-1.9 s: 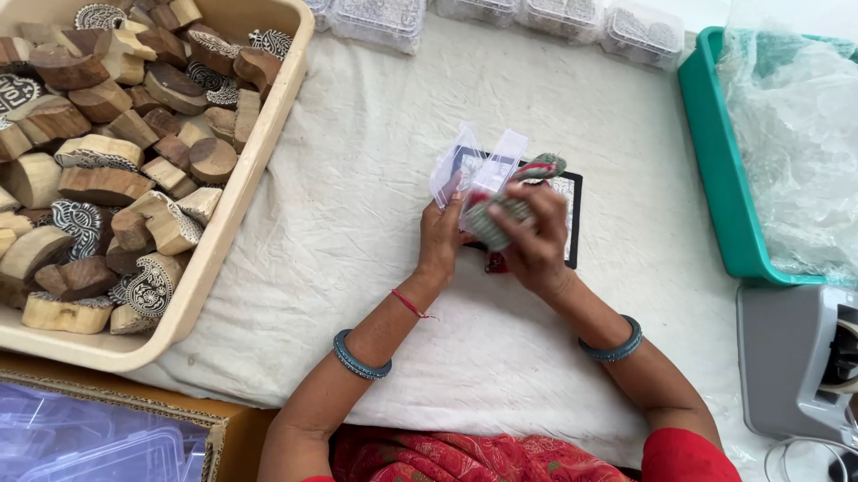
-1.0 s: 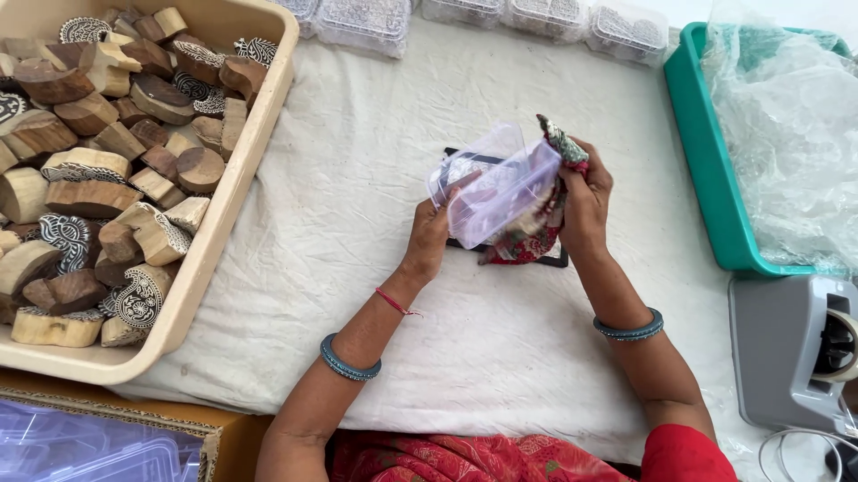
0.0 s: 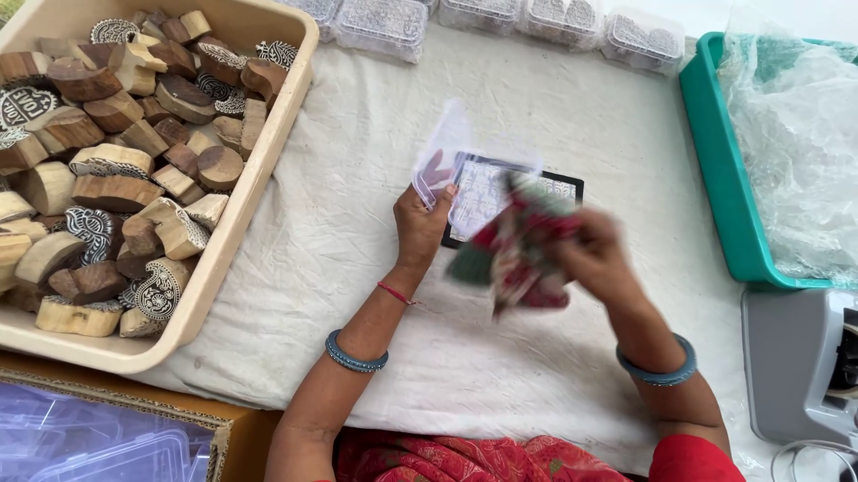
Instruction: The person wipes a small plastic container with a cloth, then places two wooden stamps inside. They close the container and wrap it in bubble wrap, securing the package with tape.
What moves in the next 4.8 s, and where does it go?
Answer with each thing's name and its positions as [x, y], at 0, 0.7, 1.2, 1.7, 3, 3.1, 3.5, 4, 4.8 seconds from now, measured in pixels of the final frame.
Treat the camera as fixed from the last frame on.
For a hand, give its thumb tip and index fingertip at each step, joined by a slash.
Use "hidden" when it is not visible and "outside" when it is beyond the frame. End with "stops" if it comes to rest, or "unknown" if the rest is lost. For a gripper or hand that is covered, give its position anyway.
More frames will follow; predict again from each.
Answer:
clear plastic container with hinged lid: [476, 181] [469, 205] [494, 202] [541, 153] [542, 210] [548, 222] [523, 216] [522, 216] [497, 193]
red and green patterned cloth: [520, 249] [493, 205] [519, 206] [548, 200] [656, 172] [674, 156] [546, 216] [565, 228] [559, 220]
left hand: [454, 187]/[442, 155] [438, 178]/[457, 174] [466, 185]/[476, 177] [518, 141]/[531, 136] [523, 173]/[531, 170] [521, 198]/[545, 179] [498, 193]/[500, 177] [488, 190]/[491, 184] [478, 156]/[473, 131]
right hand: [554, 234]/[544, 230] [502, 219]/[504, 192] [503, 211]/[513, 192] [528, 192]/[530, 172] [690, 152]/[691, 121] [705, 127]/[717, 110] [527, 221]/[531, 200] [564, 246]/[549, 214] [551, 205]/[543, 200]

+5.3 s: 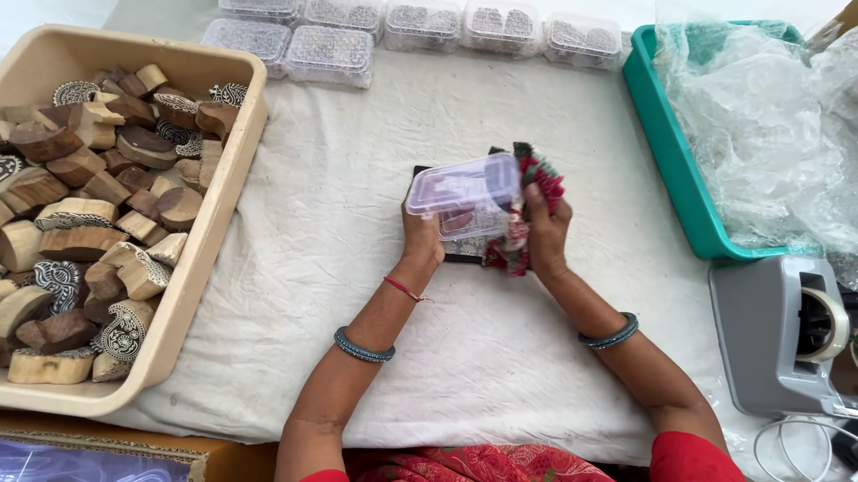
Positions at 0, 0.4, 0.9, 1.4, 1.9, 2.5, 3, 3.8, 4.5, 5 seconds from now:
clear plastic container with hinged lid: [465, 197] [466, 196] [446, 184] [475, 179] [471, 204] [489, 199] [478, 205] stops
red and green patterned cloth: [526, 201] [547, 179] [483, 198] [530, 199] [629, 222] [612, 212] [600, 208] [602, 206] [596, 206] [601, 199]
star-shaped wooden stamp: hidden hidden hidden hidden hidden hidden hidden hidden [50, 134] [391, 154]
left hand: [434, 177]/[447, 176] [454, 185]/[459, 185] [438, 192]/[442, 178] [449, 179]/[465, 170] [461, 172]/[462, 163] [467, 207]/[432, 152] [374, 181]/[363, 150] outside [81, 161]/outside [384, 178]/[371, 128]
right hand: [533, 187]/[520, 191] [533, 178]/[542, 165] [470, 230]/[474, 201] [518, 190]/[528, 171] [638, 224]/[629, 198] [612, 207]/[612, 188] [603, 205]/[604, 197] [607, 205]/[612, 198] [595, 199]/[605, 195] [609, 184]/[610, 167]

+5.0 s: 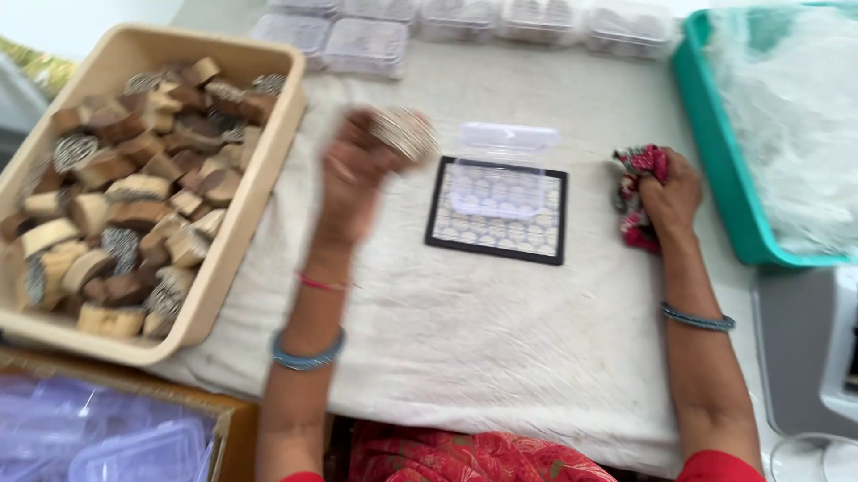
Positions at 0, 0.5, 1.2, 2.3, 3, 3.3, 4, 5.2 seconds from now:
red and green patterned cloth: [639, 191] [543, 196] [577, 190] [654, 174] [611, 175] [620, 171] [634, 176] [612, 178]
star-shaped wooden stamp: [401, 137] [529, 175] [555, 190] [618, 204] [582, 182] [592, 180] [592, 176] [569, 167]
left hand: [393, 158]/[384, 113] [533, 178]/[553, 176] [535, 154]/[567, 169] [610, 188]/[630, 190] [590, 183]/[584, 169] [593, 186]/[580, 174] [589, 184]/[579, 164] [565, 167]/[554, 156]
right hand: [649, 176]/[650, 158] [549, 191]/[566, 175] [580, 175]/[593, 176] [653, 164]/[650, 169] [593, 168]/[610, 164] [619, 163]/[618, 160] [641, 164]/[647, 158] [612, 185]/[618, 131]

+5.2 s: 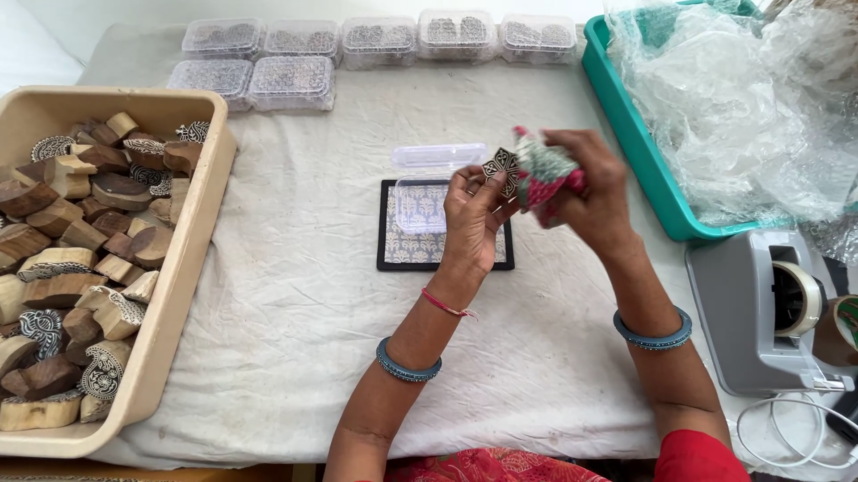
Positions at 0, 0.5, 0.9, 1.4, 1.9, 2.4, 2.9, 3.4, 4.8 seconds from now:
red and green patterned cloth: [546, 178] [616, 208] [634, 219] stops
star-shaped wooden stamp: [503, 173] [522, 175] [520, 178] [487, 201] [461, 207] [460, 214] [463, 198] [431, 198] [423, 199]
left hand: [499, 173]/[488, 164] [520, 192]/[509, 142] [520, 199]/[511, 143] [482, 225]/[474, 187] [445, 215]/[438, 200] [425, 212]/[434, 212] [398, 225]/[386, 207] [405, 234]/[392, 211] [387, 224]/[379, 206]
right hand: [544, 187]/[543, 136] [627, 218]/[600, 185] [536, 209]/[534, 152] [497, 217]/[484, 173] [456, 246]/[449, 184] [446, 241]/[440, 197] [446, 223]/[445, 183] [418, 220]/[415, 186] [425, 265]/[422, 257]

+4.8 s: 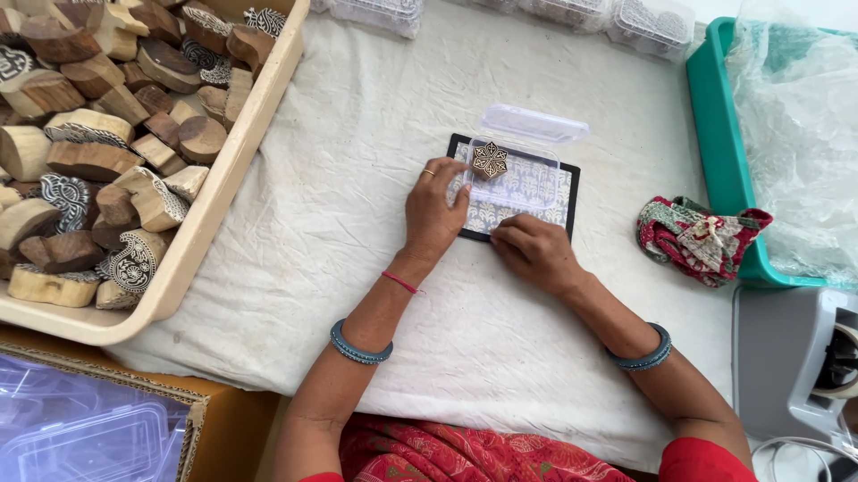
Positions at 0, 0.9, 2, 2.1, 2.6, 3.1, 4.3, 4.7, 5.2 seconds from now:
red and green patterned cloth: [700, 240] [700, 240] [700, 240] [700, 240] [700, 240] [700, 240] [700, 240] [717, 236] [649, 232]
heart-shaped wooden stamp: [43, 94] [43, 94] [47, 101] [21, 80] outside [536, 203] [531, 224] [521, 234] [521, 241]
left hand: [467, 188]/[464, 167] [54, 108]/[27, 90] [82, 109]/outside [64, 93]/outside outside [549, 233]/[543, 184] [511, 200]/[546, 196] [504, 194]/[541, 226] [509, 198]/[525, 243]
right hand: [495, 241]/[494, 232] [513, 261]/[511, 252] [523, 265]/[522, 258] [522, 265]/[522, 257] [524, 260]/[523, 254] [562, 225]/[551, 204] [617, 226]/[632, 207] [675, 236]/[696, 210] [647, 250]/[662, 223]

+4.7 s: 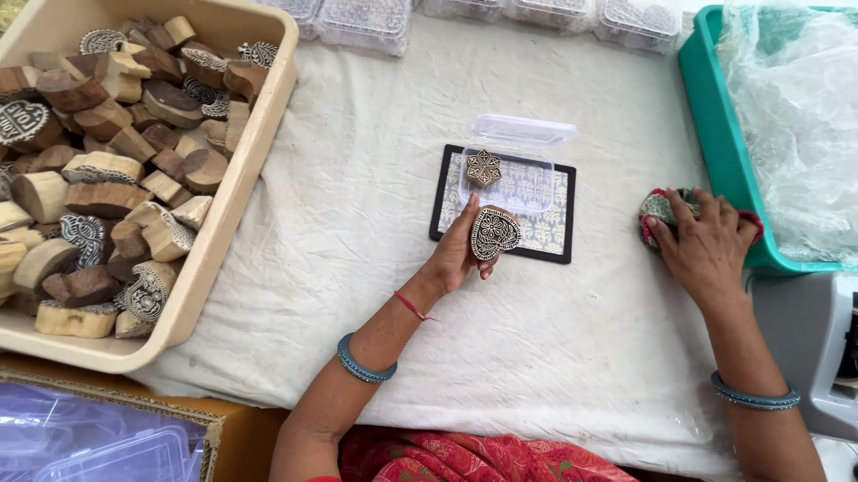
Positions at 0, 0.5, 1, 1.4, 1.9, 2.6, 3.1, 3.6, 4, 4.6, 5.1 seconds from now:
red and green patterned cloth: [697, 221] [619, 221] [501, 242] [500, 252] [528, 235] [515, 246] [532, 249] [550, 239] [544, 241] [545, 251] [524, 248]
heart-shaped wooden stamp: [493, 233] [495, 240] [490, 243] [490, 237] [492, 242] [503, 240] [507, 239] [513, 245] [508, 233] [507, 239] [502, 234]
left hand: [472, 194]/[513, 223] [478, 198]/[500, 242] [483, 206]/[506, 240] [481, 201]/[506, 235] [485, 207]/[514, 230] [499, 227]/[504, 248] [515, 243]/[525, 229] [515, 265]/[525, 231] [513, 248]/[519, 223] [506, 230]/[514, 222] [497, 221]/[509, 227]
right hand: [652, 224]/[672, 197] [618, 240]/[628, 211] [495, 263]/[496, 242] [501, 265]/[501, 251] [535, 245]/[528, 229] [514, 260]/[513, 231] [522, 258]/[532, 226] [558, 245]/[546, 217] [547, 249]/[532, 228] [544, 241]/[540, 232] [512, 265]/[514, 237]

